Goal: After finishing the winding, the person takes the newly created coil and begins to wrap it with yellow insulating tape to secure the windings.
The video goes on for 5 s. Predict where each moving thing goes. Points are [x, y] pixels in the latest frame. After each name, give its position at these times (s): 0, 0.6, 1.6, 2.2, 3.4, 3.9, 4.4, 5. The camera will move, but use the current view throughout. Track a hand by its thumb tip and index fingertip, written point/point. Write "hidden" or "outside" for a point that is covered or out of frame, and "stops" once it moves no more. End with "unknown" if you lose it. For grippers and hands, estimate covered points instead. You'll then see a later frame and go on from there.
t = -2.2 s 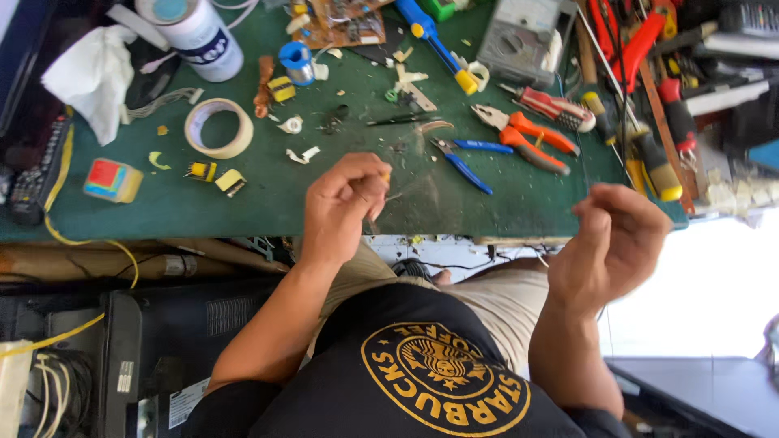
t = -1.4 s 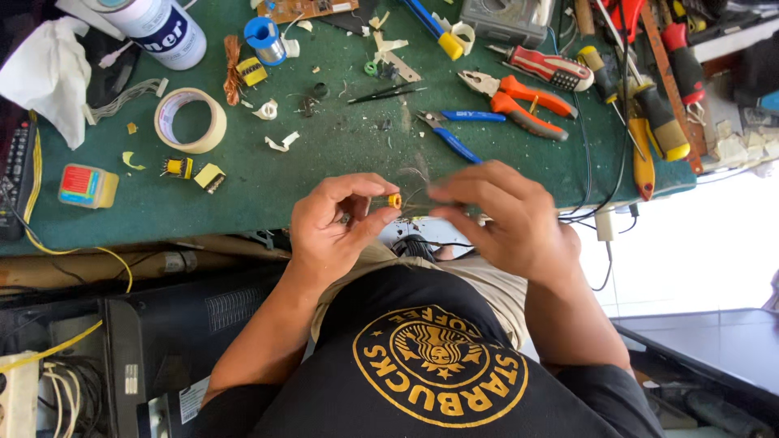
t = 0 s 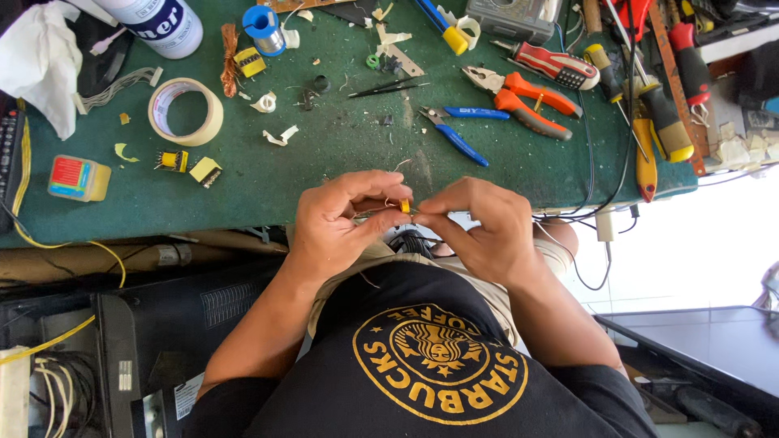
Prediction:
small yellow toroid core: [405, 206] [399, 199] [400, 188] [398, 197] [347, 142] [379, 170] [388, 173] [380, 170]
long thin copper wire: [399, 211] [388, 196] [372, 124] [400, 162] [344, 56] [446, 84] [465, 127] [483, 111]
left hand: [405, 218]/[396, 174] [400, 213]/[365, 132] [412, 208]/[396, 176] [404, 204]/[404, 189] [360, 153]/[349, 136] [379, 181]/[383, 161] [392, 186]/[388, 166] [391, 181]/[378, 158]
right hand: [419, 216]/[420, 206] [402, 217]/[417, 198] [424, 181]/[423, 179] [432, 205]/[430, 213] [539, 215]/[539, 217] [399, 183]/[397, 179] [407, 183]/[397, 177] [416, 166]/[429, 148]

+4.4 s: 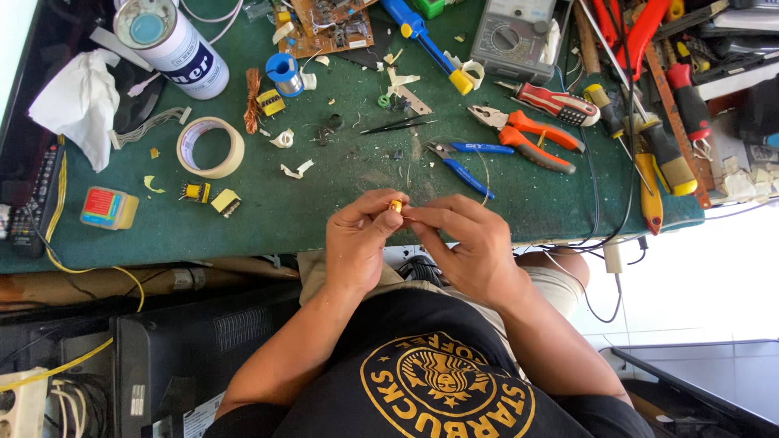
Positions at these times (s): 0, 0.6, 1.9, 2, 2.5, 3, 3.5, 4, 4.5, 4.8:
small yellow toroid core: [396, 206] [388, 203] [386, 209] [394, 213] [396, 216] [377, 209] [368, 184] [321, 174] [354, 209] [377, 238]
long thin copper wire: [469, 164] [486, 150] [341, 173] [333, 175] [387, 187] [410, 232] [433, 223] [457, 233] [398, 186] [375, 204]
left hand: [400, 219]/[396, 200] [399, 214]/[387, 192] [401, 216]/[386, 197] [406, 219]/[394, 202] [401, 223]/[397, 208] [380, 216]/[380, 205] [364, 189]/[371, 175] [318, 184]/[323, 171] [360, 234]/[354, 203] [376, 246]/[377, 225]
right hand: [414, 217]/[404, 212] [422, 200]/[435, 184] [433, 227]/[425, 203] [429, 230]/[425, 205] [454, 238]/[442, 241] [479, 229]/[459, 235] [530, 222]/[493, 208] [563, 239]/[567, 224] [619, 263]/[649, 228] [424, 319]/[414, 308]

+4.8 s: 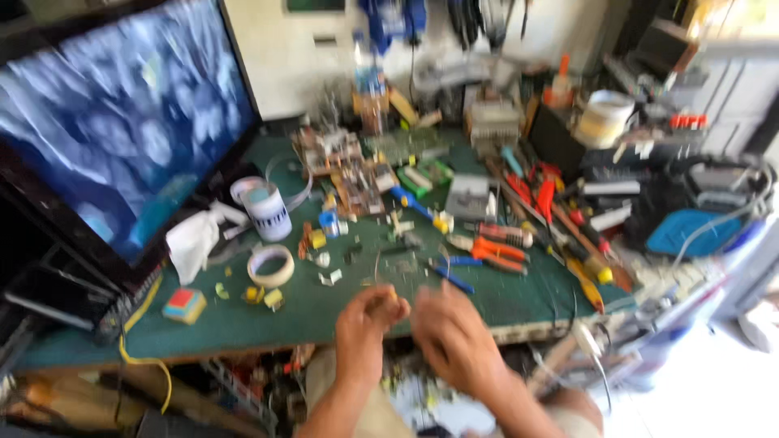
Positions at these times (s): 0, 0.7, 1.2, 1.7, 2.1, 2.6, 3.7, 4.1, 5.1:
small yellow toroid core: [392, 296] [381, 198] [390, 214] [388, 220] [384, 218] [382, 215] [390, 219] [380, 212] [363, 203]
long thin copper wire: [392, 258] hidden hidden [404, 174] [398, 184] [384, 193] [380, 208] [386, 209] [432, 185]
left hand: [392, 298]/[392, 289] [376, 197]/[381, 194] [388, 214]/[391, 215] [388, 223]/[387, 216] [383, 222]/[382, 216] [383, 218]/[381, 213] [390, 225]/[387, 216] [378, 211]/[378, 204] [360, 204]/[366, 198]
right hand: [428, 331]/[420, 319] [394, 210]/[392, 204] [399, 216]/[399, 216] [394, 205]/[393, 205] [393, 206]/[392, 202] [398, 210]/[391, 207] [401, 214]/[399, 214] [404, 220]/[395, 218] [483, 168]/[482, 156]

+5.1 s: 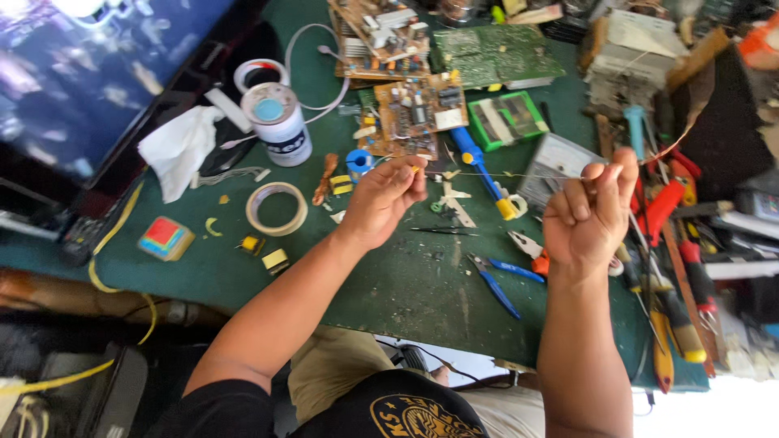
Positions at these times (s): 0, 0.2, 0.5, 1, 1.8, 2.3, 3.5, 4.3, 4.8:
small yellow toroid core: [415, 169] [394, 158] [403, 159] [436, 192] [443, 201] [444, 198] [438, 194] [420, 177] [413, 167]
long thin copper wire: [523, 176] [465, 180] [465, 179] [454, 183] [476, 154] [458, 188] [436, 175] [437, 194] [429, 178]
left hand: [411, 171]/[421, 160] [397, 163]/[403, 150] [405, 168]/[405, 152] [433, 201]/[435, 181] [438, 208]/[440, 193] [441, 205]/[442, 189] [433, 200]/[433, 184] [415, 182]/[419, 171] [413, 174]/[415, 161]
right hand: [614, 174]/[621, 155] [544, 175]/[545, 168] [547, 172]/[551, 174] [459, 204]/[456, 197] [459, 206]/[457, 200] [453, 207]/[464, 210] [455, 202]/[456, 199] [451, 206]/[461, 191] [450, 211]/[454, 199]

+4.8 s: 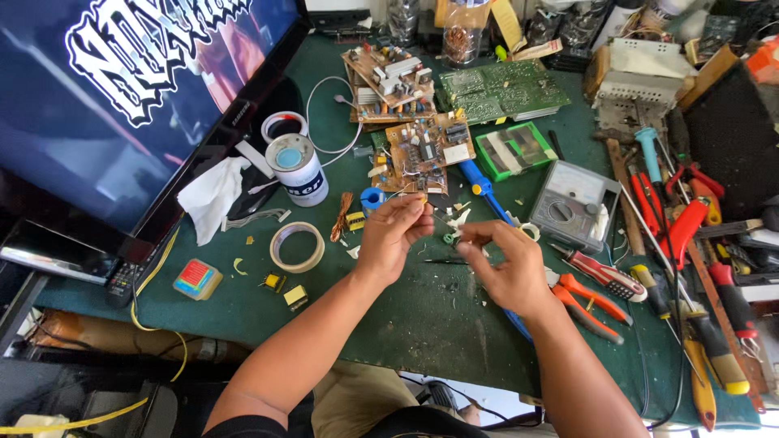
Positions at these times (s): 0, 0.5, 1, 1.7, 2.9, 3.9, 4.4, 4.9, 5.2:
small yellow toroid core: [421, 201] [438, 210] [447, 222] [434, 210] [452, 238] [437, 220] [401, 227] [425, 402] [449, 411]
long thin copper wire: [436, 212] [455, 234] [443, 203] [440, 199] [471, 235] [501, 190] [506, 271] outside [504, 340]
left hand: [422, 208]/[424, 195] [435, 215]/[439, 202] [442, 228]/[445, 215] [432, 220]/[434, 204] [451, 246]/[453, 234] [435, 224]/[437, 214] [397, 234]/[406, 219] [424, 401]/[426, 386] [445, 417]/[451, 399]
right hand: [457, 243]/[461, 231] [461, 238]/[461, 235] [460, 237]/[462, 237] [462, 237]/[463, 230] [506, 233]/[502, 231] [618, 221]/[578, 205] [659, 298]/[666, 281] outside [464, 436]/[470, 427]

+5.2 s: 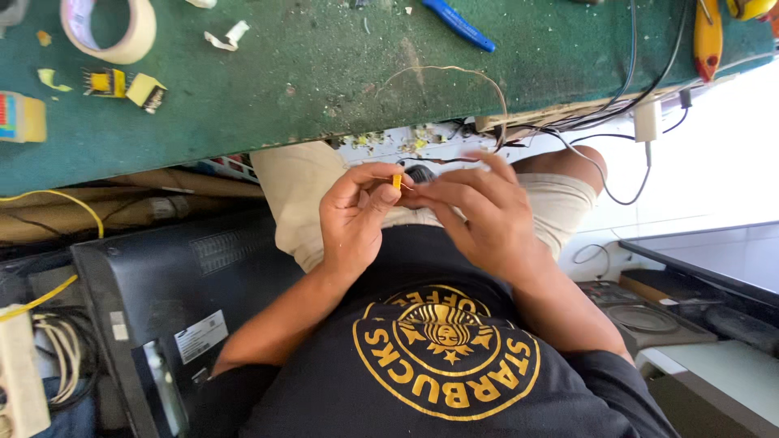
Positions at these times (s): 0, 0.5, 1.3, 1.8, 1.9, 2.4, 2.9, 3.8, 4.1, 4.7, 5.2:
small yellow toroid core: [397, 181] [414, 205] [404, 215] [414, 219] [410, 213] [417, 218] [399, 213] [334, 143] [378, 166] [408, 201] [412, 195]
long thin copper wire: [448, 71] [457, 113] [448, 121] [405, 188] [402, 178] [409, 172] [415, 214] [480, 203] [408, 117] [420, 295] [424, 267]
left hand: [394, 189]/[397, 168] [413, 214]/[413, 195] [403, 225]/[404, 208] [412, 224]/[412, 206] [406, 218]/[409, 204] [419, 226]/[419, 210] [403, 218]/[406, 211] [328, 153]/[338, 135] [367, 163]/[391, 153] [411, 214]/[404, 187] [421, 207]/[416, 182]
right hand: [417, 200]/[420, 188] [429, 198]/[426, 194] [427, 222]/[424, 221] [430, 225]/[421, 220] [420, 229]/[421, 218] [426, 237]/[437, 211] [449, 237]/[449, 243] [574, 203]/[575, 197] [623, 202]/[617, 193] [444, 205]/[437, 198] [440, 198]/[433, 198]

